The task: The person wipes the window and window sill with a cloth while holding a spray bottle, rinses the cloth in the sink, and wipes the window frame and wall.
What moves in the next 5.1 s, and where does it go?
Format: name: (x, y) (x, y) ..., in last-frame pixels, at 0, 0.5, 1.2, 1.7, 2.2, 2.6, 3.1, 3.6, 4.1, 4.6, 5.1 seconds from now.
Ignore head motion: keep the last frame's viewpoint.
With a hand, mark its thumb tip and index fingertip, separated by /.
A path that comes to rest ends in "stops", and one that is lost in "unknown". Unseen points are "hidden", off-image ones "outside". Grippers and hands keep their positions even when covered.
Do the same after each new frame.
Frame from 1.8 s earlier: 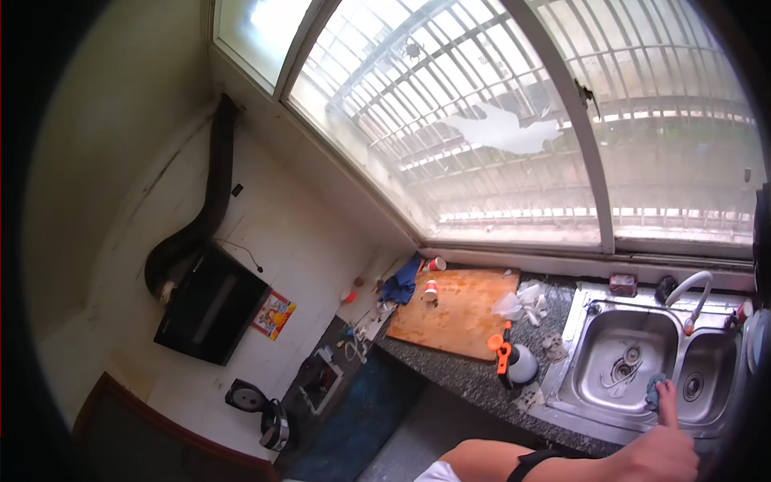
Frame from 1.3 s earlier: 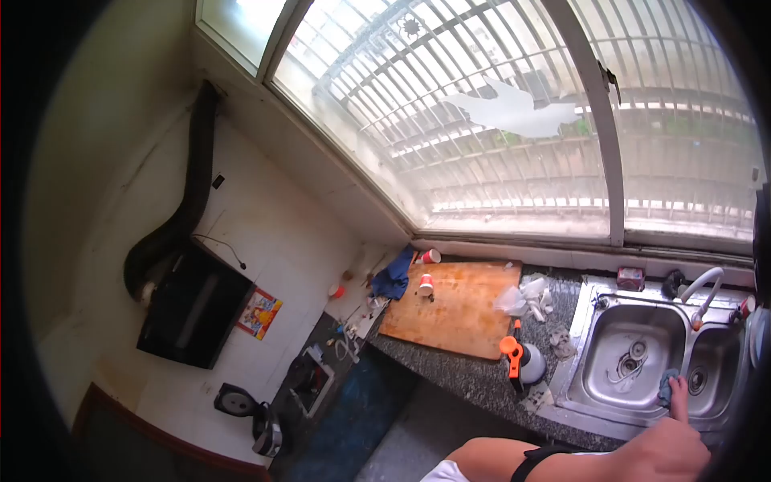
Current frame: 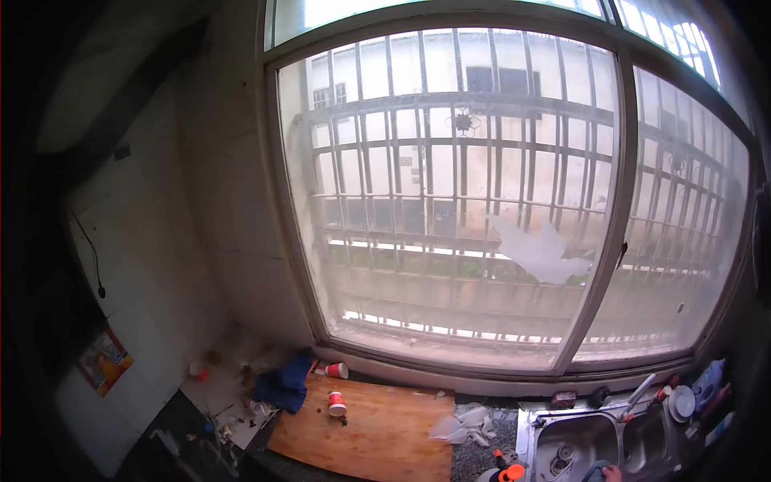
blue-green cloth: hidden (577, 469) (584, 472) (595, 478) outside (622, 470) (635, 460) (647, 455) (642, 459) (632, 459) (615, 457)
white pump spray bottle with orange and black top: (501, 475) (501, 475) (501, 475) (501, 475) outside outside outside outside outside outside outside

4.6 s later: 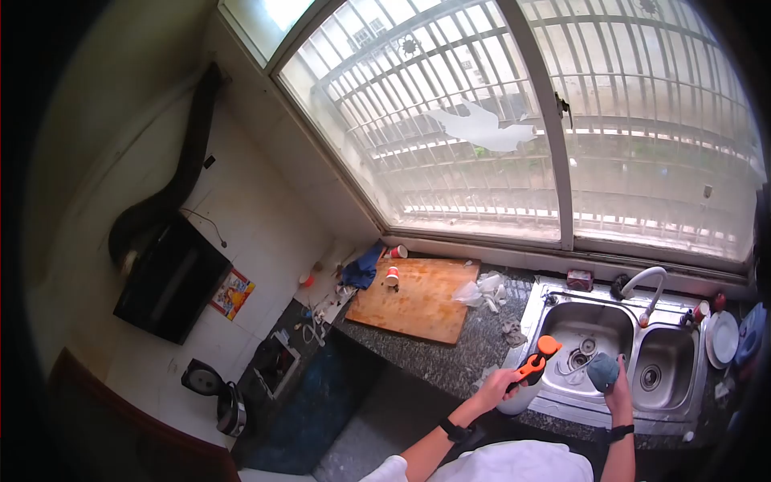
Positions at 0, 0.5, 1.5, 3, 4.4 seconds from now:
blue-green cloth: (602, 371) (590, 359) (649, 387) hidden hidden
white pump spray bottle with orange and black top: (522, 383) (531, 379) (569, 365) hidden (707, 334)
left hand: (515, 370)/(522, 382) (511, 374)/(520, 383) (558, 360)/(565, 369) unknown
right hand: (621, 354)/(605, 355) (604, 347)/(604, 336) (675, 387)/(666, 372) unknown

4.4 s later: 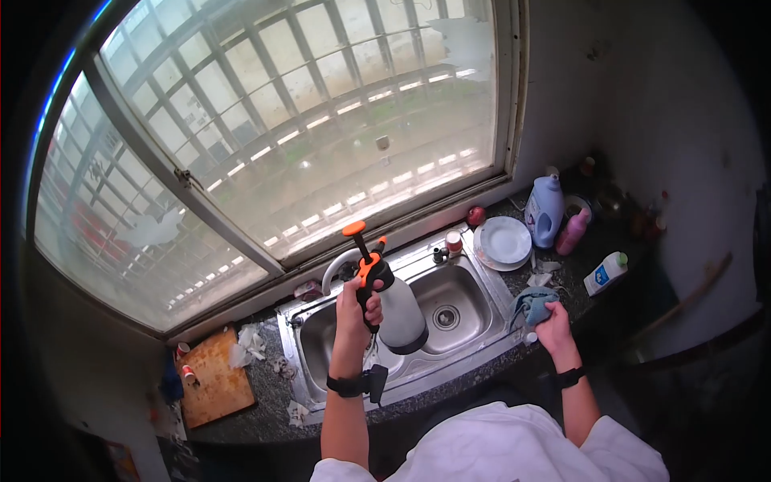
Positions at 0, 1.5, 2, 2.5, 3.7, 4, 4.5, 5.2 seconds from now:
blue-green cloth: (535, 305) hidden hidden (488, 163) (415, 204) (438, 194) (311, 248) (321, 244)
white pump spray bottle with orange and black top: (393, 307) hidden hidden (361, 365) (326, 387) (301, 405) (293, 413) (293, 415)

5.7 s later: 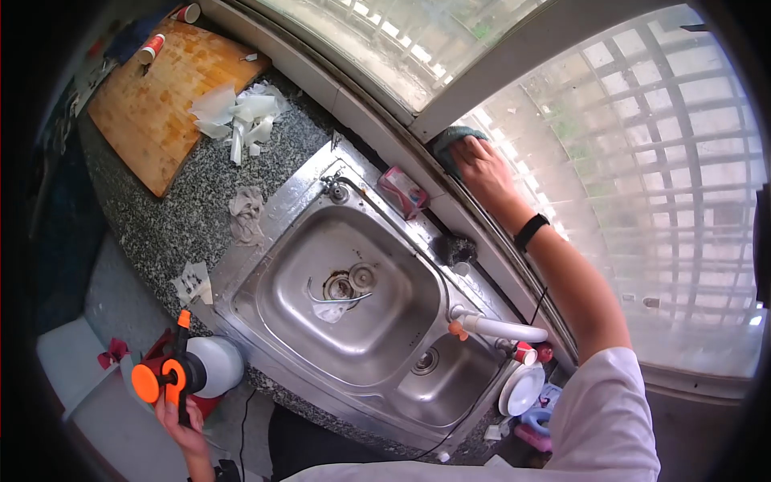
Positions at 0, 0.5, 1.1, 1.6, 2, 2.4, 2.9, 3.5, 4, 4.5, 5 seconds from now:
blue-green cloth: (454, 146) (513, 217) (555, 282) (498, 204) (518, 225) (559, 295) (548, 279) (529, 250) (456, 145) (582, 265) (584, 272)
left hand: (165, 398)/(181, 390) (162, 404)/(173, 386) (159, 402)/(167, 384) (160, 401)/(170, 385) (157, 405)/(165, 387) (156, 404)/(163, 384) (148, 401)/(156, 381) (151, 390)/(162, 374) (152, 405)/(151, 378) (159, 397)/(145, 379) (153, 393)/(147, 372)
right hand: (466, 168)/(457, 146) (517, 235)/(509, 215) (561, 295)/(554, 281) (509, 225)/(500, 210) (520, 242)/(512, 229) (560, 299)/(553, 290) (555, 296)/(548, 287) (542, 269)/(532, 255) (472, 165)/(458, 144) (599, 276)/(593, 260) (596, 279)/(590, 264)

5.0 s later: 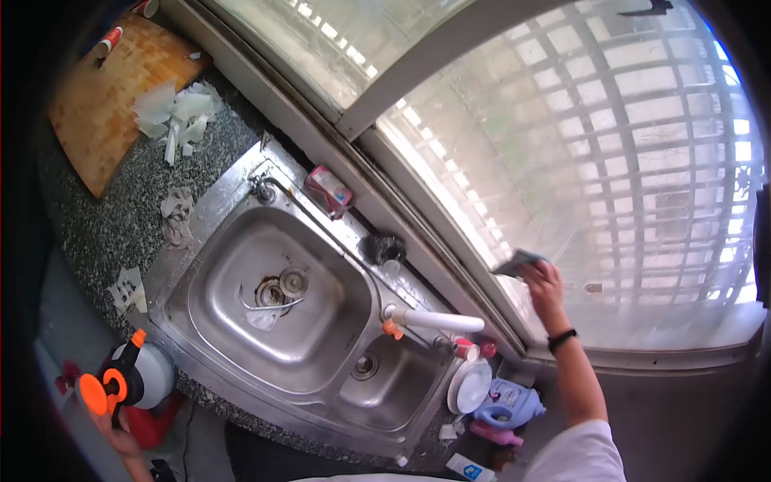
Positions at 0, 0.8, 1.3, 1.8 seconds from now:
blue-green cloth: (519, 263) (553, 47) (697, 118) (687, 291)
left hand: (101, 410)/(93, 388) (100, 394)/(99, 374) (99, 386)/(98, 368) (92, 386)/(87, 371)
right hand: (532, 268)/(524, 255) (547, 93)/(546, 74) (667, 142)/(675, 118) (676, 296)/(686, 282)

